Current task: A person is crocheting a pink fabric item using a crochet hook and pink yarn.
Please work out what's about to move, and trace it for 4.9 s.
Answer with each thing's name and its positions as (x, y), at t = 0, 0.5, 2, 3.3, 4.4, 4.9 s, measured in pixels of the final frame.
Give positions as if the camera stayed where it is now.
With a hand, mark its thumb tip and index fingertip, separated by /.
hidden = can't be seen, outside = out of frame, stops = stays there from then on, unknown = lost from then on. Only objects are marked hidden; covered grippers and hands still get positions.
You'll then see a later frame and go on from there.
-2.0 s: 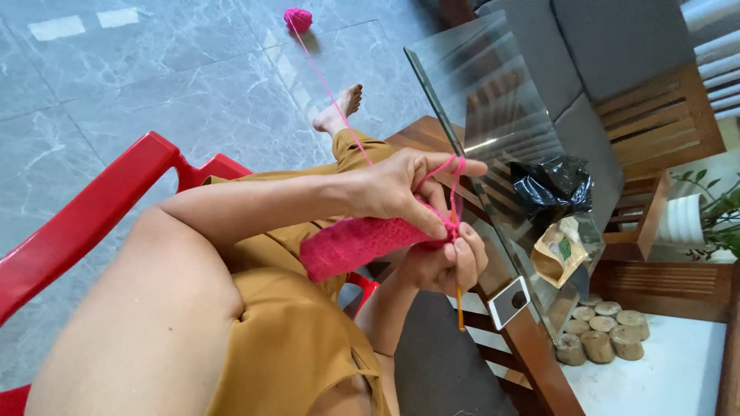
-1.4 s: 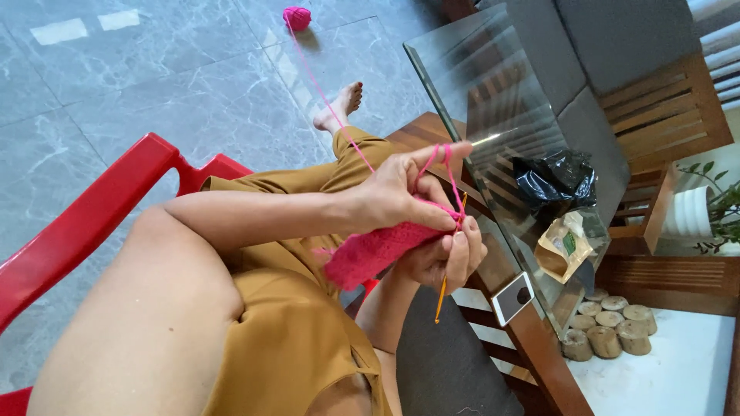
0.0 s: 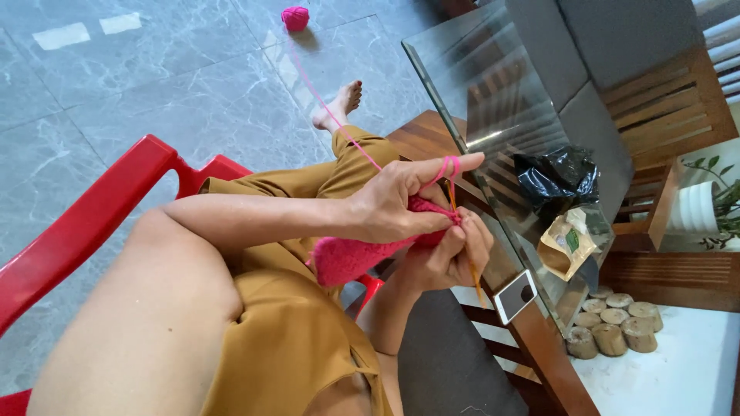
orange crochet hook: (466, 245) (489, 261) (479, 256) (504, 291) (464, 265) (486, 266)
pink crocheted fabric: (376, 247) (376, 241) (381, 242) (409, 254) (387, 246) (382, 243)
left hand: (449, 217)/(481, 155) (445, 216)/(482, 157) (453, 227)/(478, 197) (426, 184)/(419, 175) (460, 233)/(491, 193) (452, 226)/(486, 181)
right hand: (457, 224)/(468, 225) (487, 252)/(488, 243) (478, 246)/(480, 237) (510, 281)/(516, 283) (470, 236)/(483, 240) (483, 260)/(490, 248)

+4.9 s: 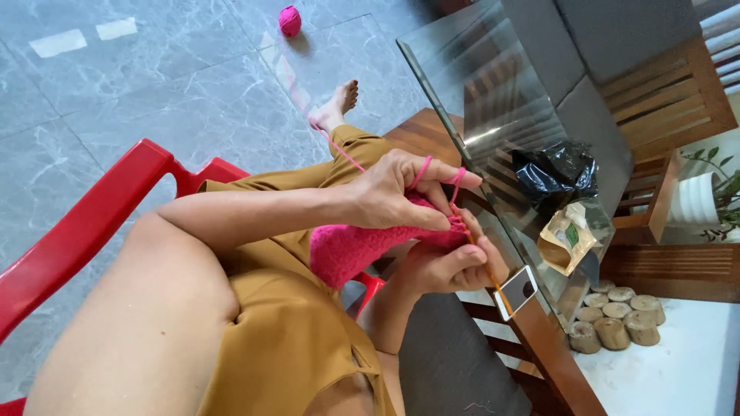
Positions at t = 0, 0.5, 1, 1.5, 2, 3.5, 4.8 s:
orange crochet hook: (483, 263) (488, 271) (486, 282) (497, 269) (495, 257) (499, 239) (468, 227)
pink crocheted fabric: (379, 243) (377, 242) (365, 239) (367, 244) (356, 243) (369, 243) (400, 235)
left hand: (449, 224)/(481, 178) (442, 226)/(471, 189) (420, 227)/(459, 207) (424, 252)/(454, 219) (391, 228)/(450, 231) (430, 235)/(473, 203) (450, 215)/(465, 193)
right hand: (481, 257)/(487, 245) (489, 270)/(491, 256) (480, 287)/(472, 255) (489, 267)/(484, 256) (487, 260)/(479, 250) (499, 239)/(483, 230) (476, 223)/(461, 222)

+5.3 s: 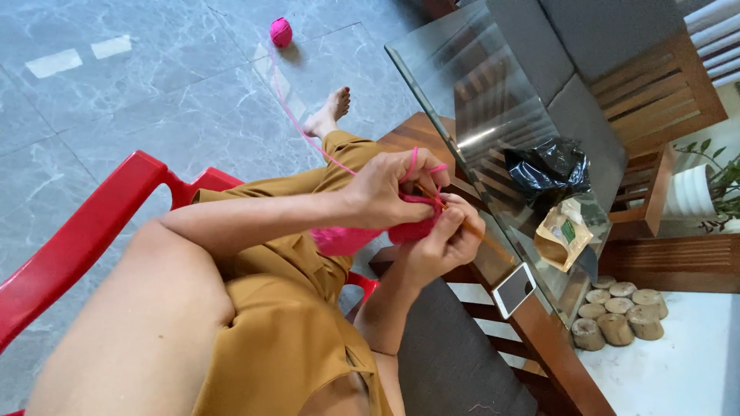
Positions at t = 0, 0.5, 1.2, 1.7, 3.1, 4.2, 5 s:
orange crochet hook: (458, 220) (464, 215) (474, 224) (482, 234) (479, 237) (434, 247) (471, 256)
pink crocheted fabric: (379, 231) (371, 230) (383, 229) (376, 235) (358, 232) (374, 225) (355, 224)
left hand: (434, 212)/(449, 183) (420, 195)/(432, 97) (403, 181)/(381, 175) (430, 219)/(454, 130) (403, 223)/(459, 174) (423, 196)/(444, 159) (404, 207)/(448, 193)
right hand: (461, 208)/(447, 209) (471, 211)/(457, 216) (486, 220)/(466, 226) (475, 226)/(464, 225) (472, 231)/(462, 232) (427, 220)/(435, 216) (466, 245)/(461, 240)

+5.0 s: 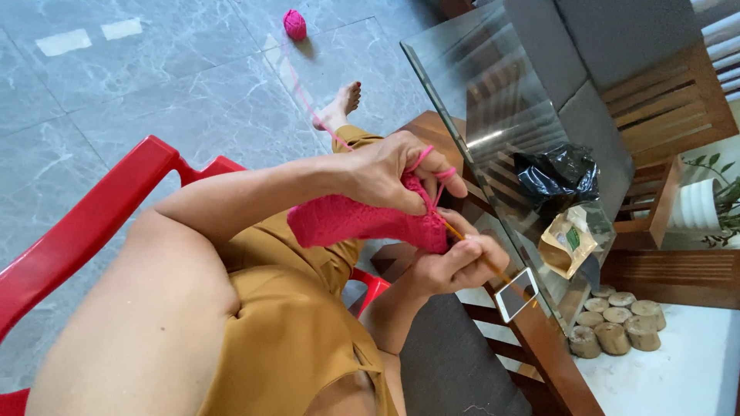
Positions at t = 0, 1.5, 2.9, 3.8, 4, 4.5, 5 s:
orange crochet hook: (486, 260) (488, 247) (463, 231) (488, 256) (490, 263) (488, 264) (492, 254)
pink crocheted fabric: (370, 222) (376, 233) (387, 230) (379, 232) (378, 233) (376, 234) (369, 236)
left hand: (421, 207)/(466, 196) (442, 224)/(475, 134) (447, 210)/(479, 146) (446, 217)/(484, 150) (449, 217)/(491, 157) (435, 211)/(484, 183) (428, 228)/(473, 211)
right hand: (482, 249)/(475, 243) (481, 236)/(476, 232) (460, 216)/(467, 208) (486, 252)/(485, 238) (492, 259)/(490, 243) (492, 265)/(484, 253) (496, 255)/(484, 247)

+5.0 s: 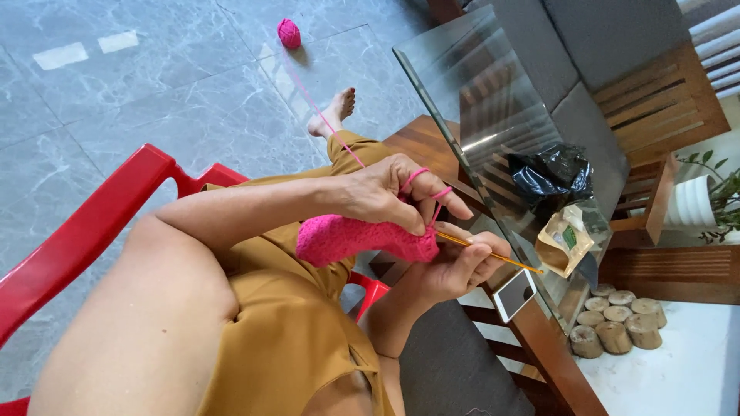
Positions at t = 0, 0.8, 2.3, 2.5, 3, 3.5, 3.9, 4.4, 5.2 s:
orange crochet hook: (487, 253) (476, 236) (480, 264) (481, 266) (495, 267) (480, 282) (487, 288) (480, 293) (500, 294)
pink crocheted fabric: (365, 238) (385, 229) (376, 238) (376, 238) (376, 243) (377, 247) (374, 242) (381, 255) (370, 251)
left hand: (422, 228)/(466, 210) (436, 209)/(471, 165) (438, 212)/(476, 177) (433, 212)/(474, 185) (441, 223)/(472, 200) (439, 217)/(457, 199) (438, 219)/(466, 201) (448, 233)/(469, 206) (444, 255)/(461, 223)
right hand: (491, 254)/(479, 246) (476, 231)/(473, 225) (481, 259)/(482, 241) (483, 262)/(483, 246) (499, 276)/(494, 263) (494, 284)/(478, 253) (496, 290)/(483, 265) (486, 287)/(476, 243) (500, 297)/(486, 267)

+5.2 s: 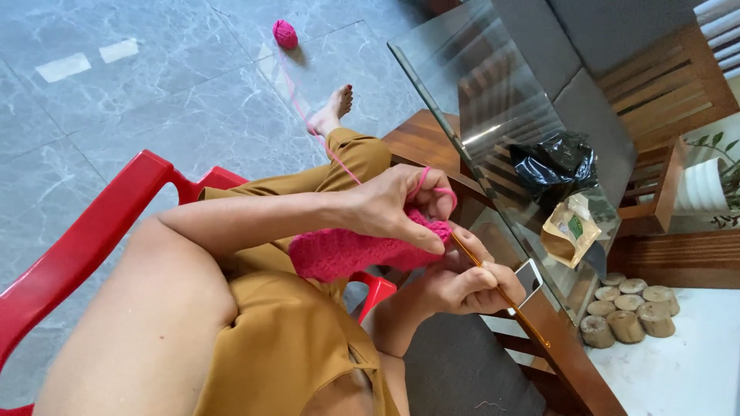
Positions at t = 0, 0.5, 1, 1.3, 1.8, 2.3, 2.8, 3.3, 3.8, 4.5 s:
orange crochet hook: (498, 288) (502, 267) (464, 226) (446, 199) (449, 168) (434, 130) (422, 124) (426, 73) (414, 84) (398, 98)
pink crocheted fabric: (365, 248) (353, 247) (379, 231) (367, 221) (387, 185) (388, 149) (384, 144) (385, 103) (371, 96) (356, 149)
left hand: (440, 250)/(456, 217) (423, 239)/(444, 215) (438, 213)/(451, 175) (423, 187)/(438, 148) (277, 87)/(279, 95) (300, 158)/(310, 169) (305, 154)/(305, 177) (315, 185)/(311, 198) (348, 96)/(352, 40) (345, 114)/(348, 110)
right hand: (498, 291)/(483, 260) (499, 272)/(491, 259) (462, 221)/(451, 219) (440, 194)/(437, 194) (448, 167)/(441, 171) (426, 126)/(425, 132) (415, 119)/(414, 125) (415, 74)/(415, 79) (398, 84)/(399, 89) (385, 96)/(387, 101)

